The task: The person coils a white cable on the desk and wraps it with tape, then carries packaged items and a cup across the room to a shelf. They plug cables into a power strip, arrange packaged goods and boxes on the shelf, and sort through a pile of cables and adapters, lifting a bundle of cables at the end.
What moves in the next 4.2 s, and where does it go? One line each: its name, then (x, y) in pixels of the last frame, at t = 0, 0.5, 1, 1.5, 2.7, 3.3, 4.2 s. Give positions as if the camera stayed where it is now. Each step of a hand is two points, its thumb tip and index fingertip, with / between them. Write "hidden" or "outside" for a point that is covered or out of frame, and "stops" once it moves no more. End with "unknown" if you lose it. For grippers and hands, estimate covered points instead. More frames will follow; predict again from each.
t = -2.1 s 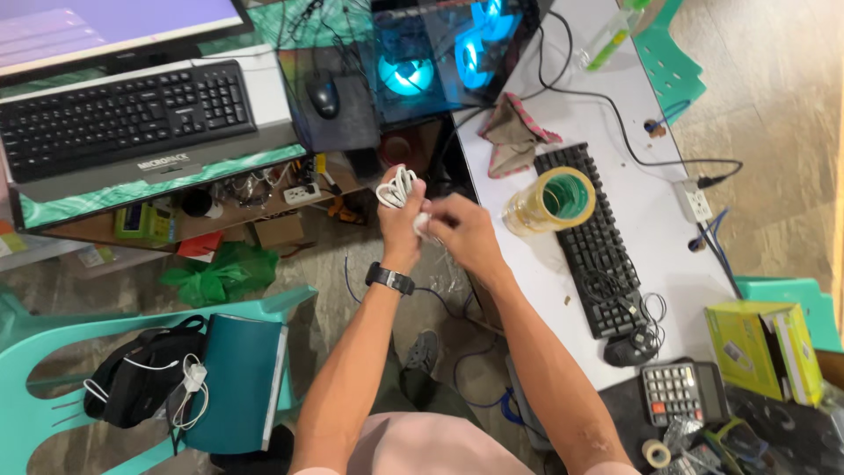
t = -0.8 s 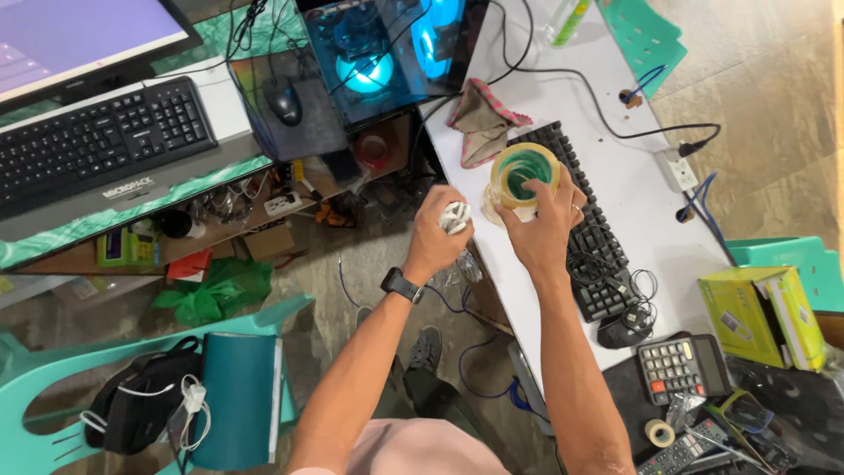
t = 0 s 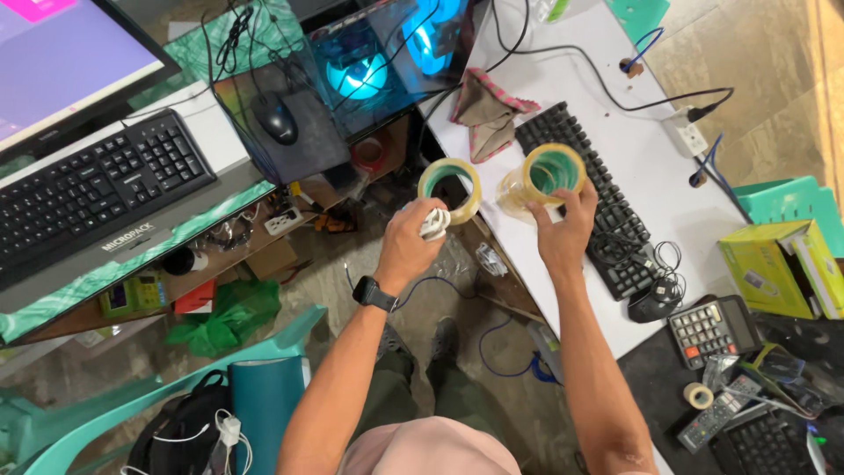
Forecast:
coiled white cable: (434, 223) (350, 244) (339, 215) (331, 182) (411, 153) (383, 154) (351, 160)
roll of clear packing tape: (450, 189) (350, 216) (338, 189) (330, 157) hidden hidden hidden
roll of clear packing tape: (554, 173) (417, 198) (387, 157) (378, 129) (379, 118) stops
stack of packing tape rolls: (520, 193) (520, 193) (520, 193) (520, 193) (520, 193) (543, 154) (386, 144)
left hand: (439, 228)/(440, 207) (357, 249)/(352, 232) (347, 216)/(338, 202) (340, 180)/(331, 169) (421, 158)/(411, 144) (396, 157)/(385, 144) (371, 167)/(356, 129)
right hand: (527, 204)/(552, 195) (411, 227)/(424, 218) (389, 179)/(395, 168) (378, 155)/(389, 124) (509, 193)/(529, 200) (532, 159)/(570, 164) (373, 166)/(401, 146)

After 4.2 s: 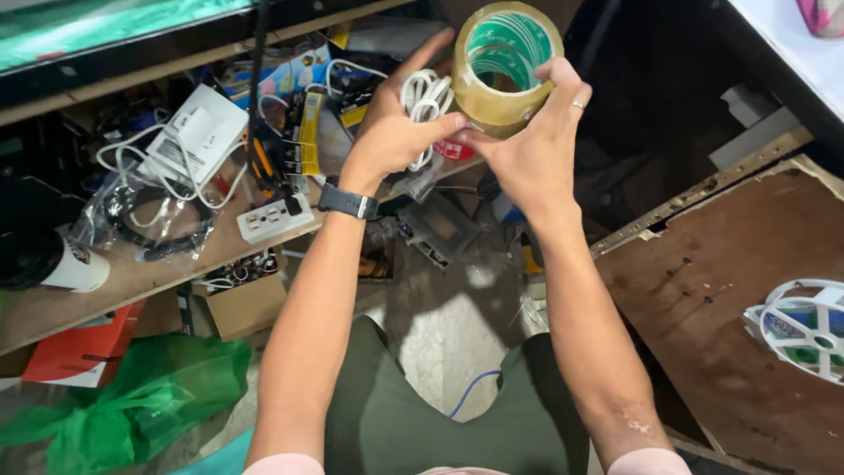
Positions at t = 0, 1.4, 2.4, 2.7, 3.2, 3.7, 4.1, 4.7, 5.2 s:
coiled white cable: (426, 103) (240, 278) (345, 186) (362, 172) (376, 194) (380, 199) (475, 159) (507, 121) (492, 113)
roll of clear packing tape: hidden (281, 367) (504, 70) (503, 11) (485, 13) stops
stack of packing tape rolls: (506, 69) hidden (458, 75) stops
left hand: (462, 122)/(449, 34) (257, 290)/(239, 267) (379, 179)/(364, 175) (397, 167)/(385, 162) (357, 151)/(375, 163) (376, 170)/(388, 172) (407, 178)/(397, 173) (486, 143)/(458, 115) (468, 149)/(458, 136)
right hand: (463, 128)/(544, 64) (309, 385)/(286, 372) (490, 110)/(551, 47) (476, 29)/outside (388, 215)/(391, 175) (390, 228)/(391, 189) (474, 190)/(486, 159) (510, 124)/(497, 117) (499, 109)/(480, 109)

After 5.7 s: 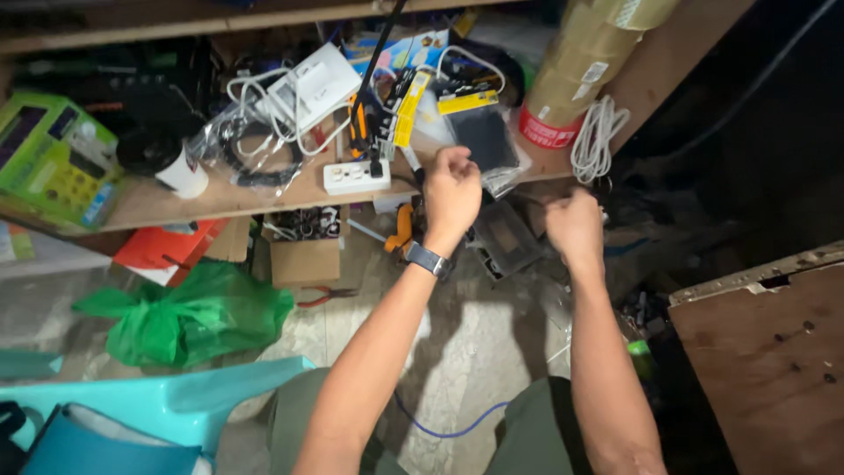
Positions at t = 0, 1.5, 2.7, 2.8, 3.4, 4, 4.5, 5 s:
bunch of cable tie packs with yellow headers: (480, 132) (457, 134) (518, 184) (531, 172) (447, 119) (452, 120) (461, 139) (448, 115)
pack of white cable ties: (422, 116) (422, 116) (440, 165) (447, 166) hidden hidden hidden hidden
pack of white cable ties: (485, 37) (485, 37) (485, 37) (485, 37) (485, 37) (477, 10) (451, 65) (430, 92)
left hand: (475, 162)/(466, 149) (464, 147)/(456, 150) (446, 158)/(442, 153) (444, 166)/(440, 155) (464, 120)/(440, 117) (459, 129)/(444, 123) (455, 130)/(444, 125) (467, 122)/(444, 115)
right hand: (547, 195)/(558, 186) (462, 155)/(477, 134) (521, 198)/(524, 164) (538, 194)/(540, 159) (511, 93)/(522, 60) (494, 17)/(497, 16) (492, 85)/(495, 66) (512, 110)/(517, 96)

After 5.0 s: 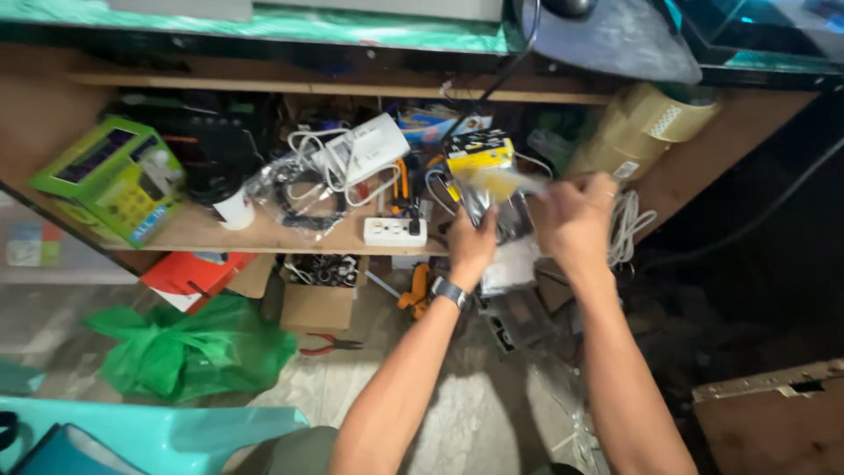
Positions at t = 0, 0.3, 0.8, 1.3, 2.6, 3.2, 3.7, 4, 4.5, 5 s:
bunch of cable tie packs with yellow headers: (489, 195) (527, 209) (549, 172) (539, 196) (557, 200) (466, 240) (395, 252) (399, 272) (371, 255) (141, 194)
pack of white cable ties: (508, 185) (612, 192) (700, 221) hidden hidden hidden hidden hidden hidden hidden
white paper cup with black lid: (226, 201) (226, 201) (226, 201) (226, 201) (226, 201) (226, 201) (226, 201) (229, 192) (140, 198) hidden
left hand: (504, 203)/(483, 193) (529, 226)/(516, 212) (532, 195)/(523, 184) (549, 222)/(525, 178) (542, 217)/(517, 188) (302, 187)/(290, 187) (245, 179)/(147, 123) (251, 195)/(190, 157) (151, 224)/(53, 144) unknown
right hand: (548, 198)/(554, 187) (589, 228)/(585, 217) (650, 233)/(658, 231) (536, 214)/(546, 210) (510, 242)/(535, 207) (437, 270)/(454, 245) (368, 288)/(377, 274) (373, 304)/(383, 284) (334, 319)/(346, 288) (53, 365)/(115, 290)

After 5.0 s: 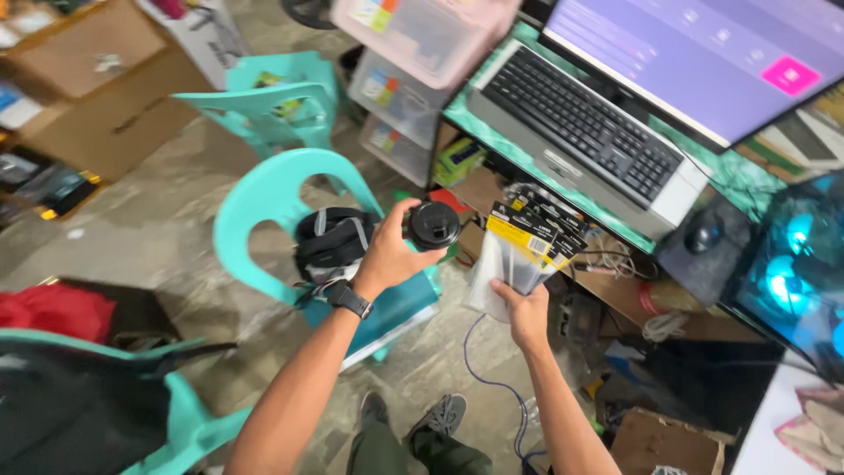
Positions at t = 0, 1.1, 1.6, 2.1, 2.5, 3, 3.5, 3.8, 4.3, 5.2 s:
bunch of cable tie packs with yellow headers: (522, 256) (237, 182) (183, 83) (182, 23) outside (292, 29) (325, 69) (331, 69) (287, 42) (113, 174)
white paper cup with black lid: (431, 226) (147, 202) (136, 106) (170, 52) (215, 16) (312, 48) (353, 80) (385, 97) stops
left hand: (442, 251)/(419, 201) (106, 216)/(61, 170) (92, 97)/(48, 48) (112, 24)/outside outside outside (329, 31)/(348, 9) (340, 38)/(361, 24) (272, 11)/(303, 27) (102, 180)/(129, 187)
right hand: (495, 284)/(502, 269) (210, 204)/(229, 187) (158, 105)/(178, 86) (156, 34)/(178, 29) outside (279, 24)/(291, 32) (305, 62)/(317, 69) (308, 61)/(322, 71) (268, 57)/(286, 63) (93, 175)/(109, 195)

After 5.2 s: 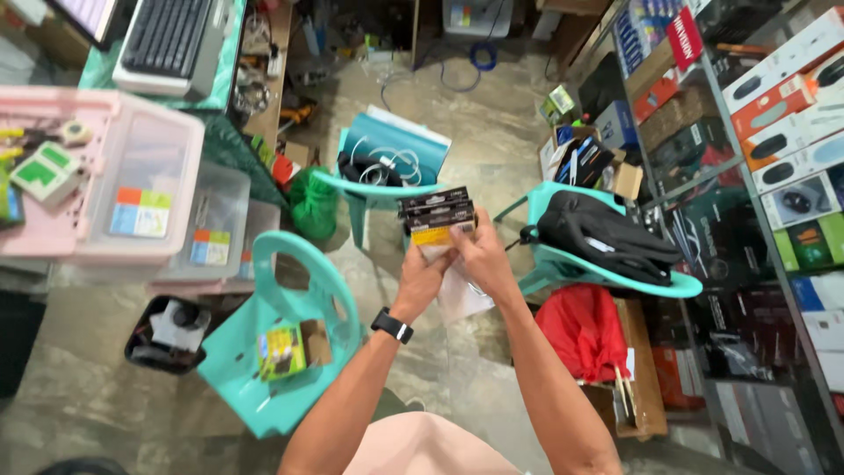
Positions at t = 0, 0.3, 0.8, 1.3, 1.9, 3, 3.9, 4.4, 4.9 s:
bunch of cable tie packs with yellow headers: (443, 241) (470, 191) (497, 88) (499, 7) outside outside (378, 95) (407, 119) (416, 129)
left hand: (453, 252)/(443, 232) (474, 191)/(469, 177) (499, 58)/(480, 30) outside outside outside (405, 88)/(404, 102) (427, 102)/(427, 123) (428, 117)/(428, 138)
right hand: (454, 229)/(456, 208) (484, 206)/(498, 173) (506, 124)/(496, 107) (513, 32)/(501, 23) outside outside (394, 85)/(385, 98) (416, 104)/(408, 119) (426, 105)/(416, 123)

